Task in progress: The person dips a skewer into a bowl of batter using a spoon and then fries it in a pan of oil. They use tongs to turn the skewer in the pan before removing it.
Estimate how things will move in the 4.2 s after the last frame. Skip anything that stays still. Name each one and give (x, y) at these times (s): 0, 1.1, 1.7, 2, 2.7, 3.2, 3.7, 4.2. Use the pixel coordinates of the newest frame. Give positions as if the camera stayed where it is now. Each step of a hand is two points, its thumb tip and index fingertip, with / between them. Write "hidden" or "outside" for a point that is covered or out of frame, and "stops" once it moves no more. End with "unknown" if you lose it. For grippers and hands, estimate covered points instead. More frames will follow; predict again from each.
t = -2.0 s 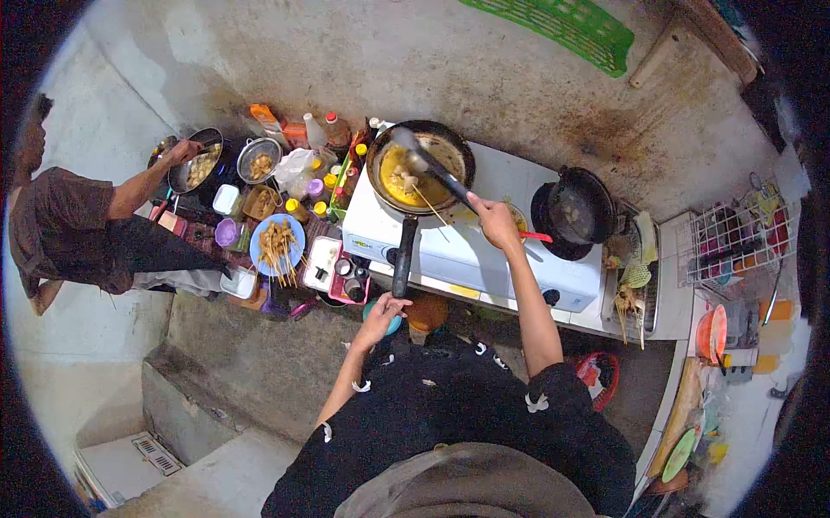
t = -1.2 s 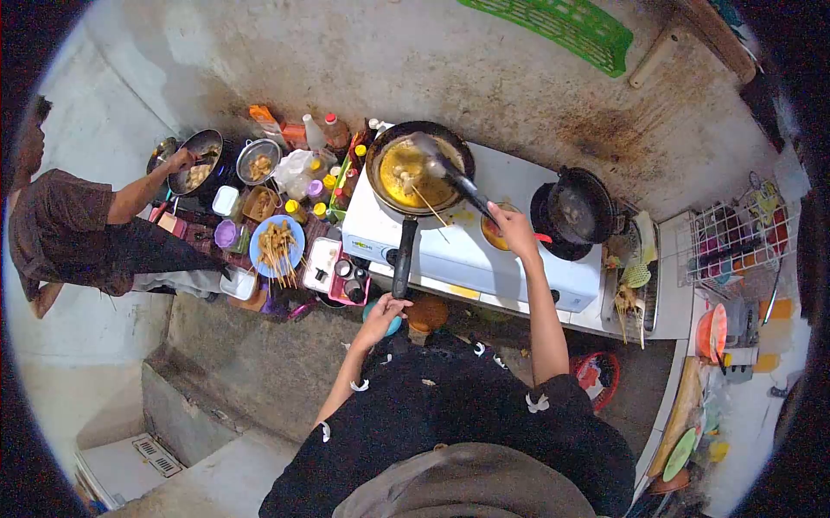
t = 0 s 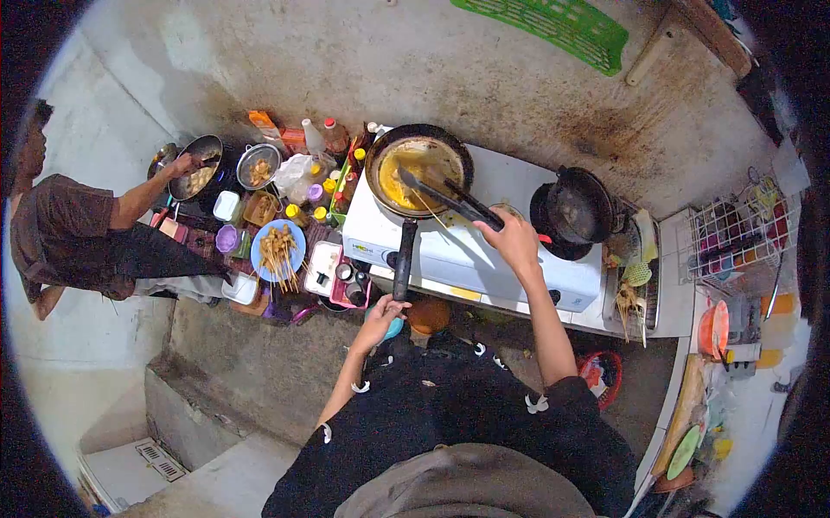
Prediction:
black kitchen tongs: (454, 201) (466, 189) (501, 191) (515, 200) (589, 207) (595, 217) (590, 221) (592, 223)
wooden skewer with food pieces: (419, 197) (415, 191) (421, 193) (420, 190) (432, 211) (432, 217) (436, 219) (455, 209)
left hand: (400, 305)/(402, 298) (399, 311)/(403, 306) (435, 234)/(440, 234) (432, 228)/(437, 228) (437, 246)/(441, 245) (432, 253)/(436, 256) (434, 252)/(440, 251) (448, 256)/(452, 259)
right hand: (480, 222)/(497, 210) (490, 214)/(502, 211) (520, 239)/(524, 242) (532, 249)/(534, 250) (585, 257)/(600, 256) (588, 251)/(606, 256) (581, 259)/(603, 259) (507, 270)/(511, 267)

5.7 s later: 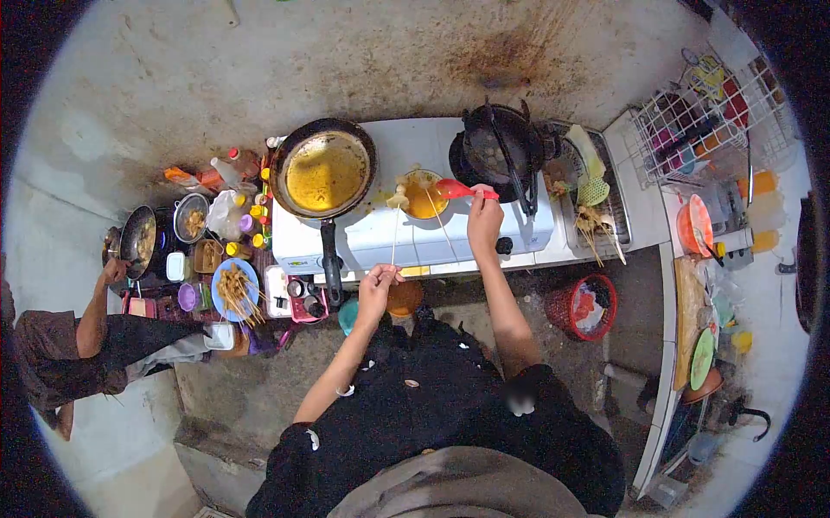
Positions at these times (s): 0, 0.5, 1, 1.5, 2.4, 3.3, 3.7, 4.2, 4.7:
red plastic spoon: (464, 190) (436, 207) (446, 203) (445, 190) (437, 203) (452, 199) (444, 185) (441, 208) (443, 199)
right hand: (481, 192)/(476, 193) (445, 214)/(443, 209) (472, 206)/(464, 203) (462, 199)/(458, 194) (448, 209)/(446, 207) (478, 200)/(468, 199) (463, 188)/(457, 186) (451, 205)/(447, 203) (464, 202)/(456, 202)

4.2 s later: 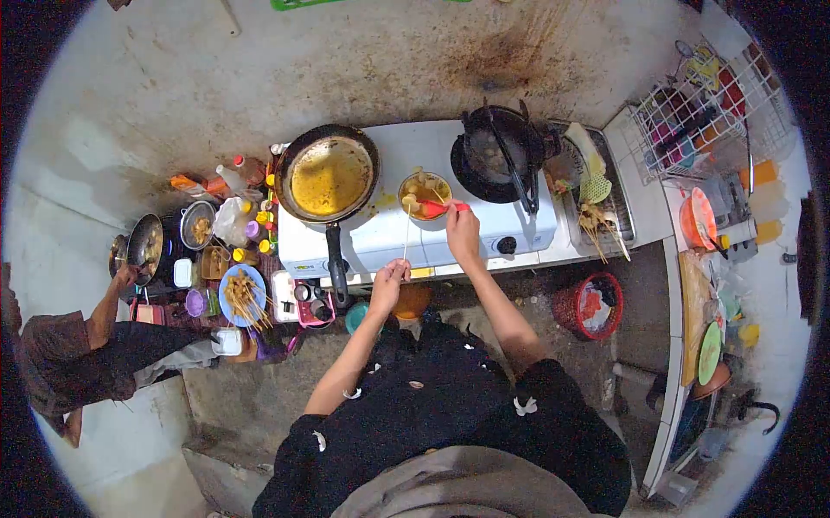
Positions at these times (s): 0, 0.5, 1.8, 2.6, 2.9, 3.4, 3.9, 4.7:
black kitchen tongs: (515, 157) (515, 157) (515, 157) (515, 157) (515, 157) (515, 157) (524, 142) (359, 190)
wooden skewer with food pieces: (409, 221) (409, 223) (396, 229) (330, 221) (323, 222) (313, 214) stops
left hand: (402, 260)/(409, 270) (405, 260)/(410, 271) (401, 260)/(406, 269) (357, 254)/(366, 261) (346, 245)/(358, 248) (392, 301)/(402, 297) (378, 317)/(385, 310) (341, 325)/(346, 317)
right hand: (452, 205)/(449, 204) (465, 202)/(457, 202) (462, 208)/(455, 208) (450, 228)/(469, 210) (469, 239)/(470, 228) (518, 208)/(554, 189) (537, 196)/(552, 189) (394, 193)/(407, 170)

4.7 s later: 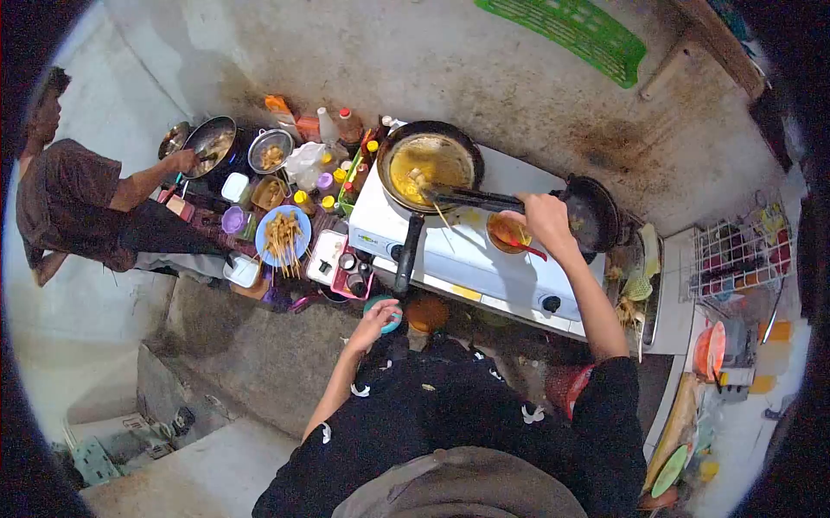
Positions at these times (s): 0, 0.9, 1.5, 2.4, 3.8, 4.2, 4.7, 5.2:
black kitchen tongs: (477, 198) (468, 151) (480, 167) (468, 165) (459, 154) (469, 175) (485, 164) (509, 162)
wooden skewer with food pieces: (434, 205) (434, 205) (424, 180) (430, 169) (425, 167) (431, 173) (438, 168) (438, 168)
left hand: (391, 308)/(396, 302) (387, 306)/(388, 295) (400, 288)/(398, 277) (401, 289)/(399, 278) (399, 291)/(397, 283) (401, 288)/(400, 280) stops
right hand: (506, 216)/(522, 202) (500, 166)/(519, 148) (511, 186)/(520, 159) (493, 183)/(507, 162) (487, 173)/(499, 152) (495, 195)/(508, 175) (508, 184)/(520, 164) (536, 176)/(549, 165)

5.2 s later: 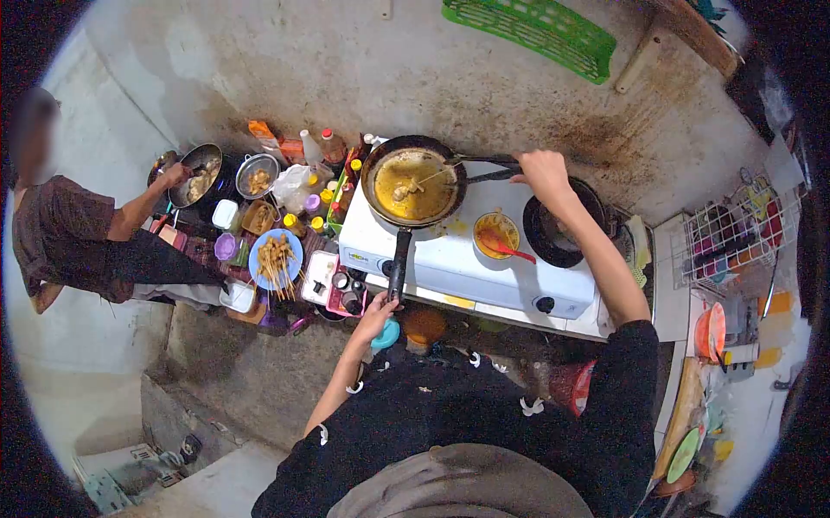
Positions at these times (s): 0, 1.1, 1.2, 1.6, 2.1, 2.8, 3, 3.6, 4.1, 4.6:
black kitchen tongs: (489, 170) (423, 172) (421, 181) (470, 177) (450, 174) (455, 187) (458, 186) (456, 188) (453, 199) (437, 188)
wooden skewer with food pieces: (421, 181) (400, 175) (400, 181) (403, 189) stops
right hand: (517, 181)/(529, 169) (447, 186)/(455, 161) (452, 193)/(459, 170) (494, 196)/(508, 179) (476, 194)/(491, 178) (490, 232)/(498, 224) (483, 245)/(474, 251) (481, 246)/(482, 235) (483, 234)/(490, 234) (455, 214)/(470, 204)

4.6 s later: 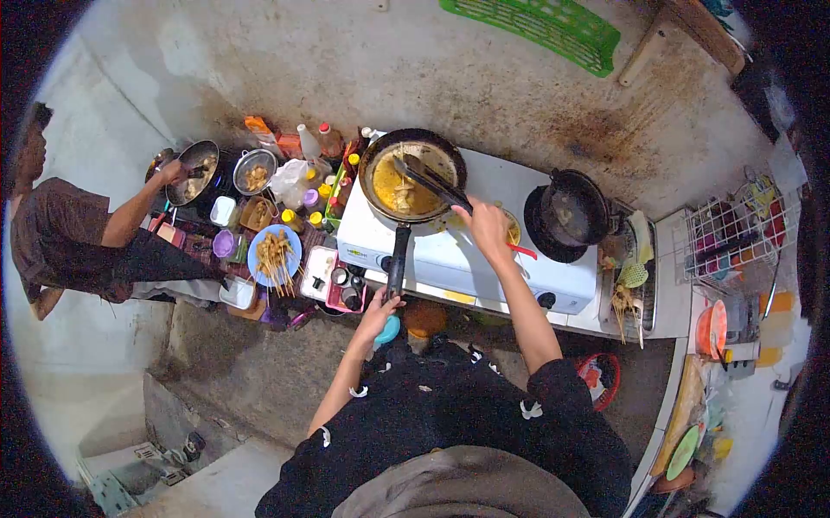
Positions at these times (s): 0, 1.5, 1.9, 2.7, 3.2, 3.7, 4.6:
black kitchen tongs: (436, 183) (450, 199) (454, 191) (449, 199) (448, 200) (448, 203) (448, 196)
right hand: (455, 210)/(470, 199) (485, 228)/(490, 230) stops

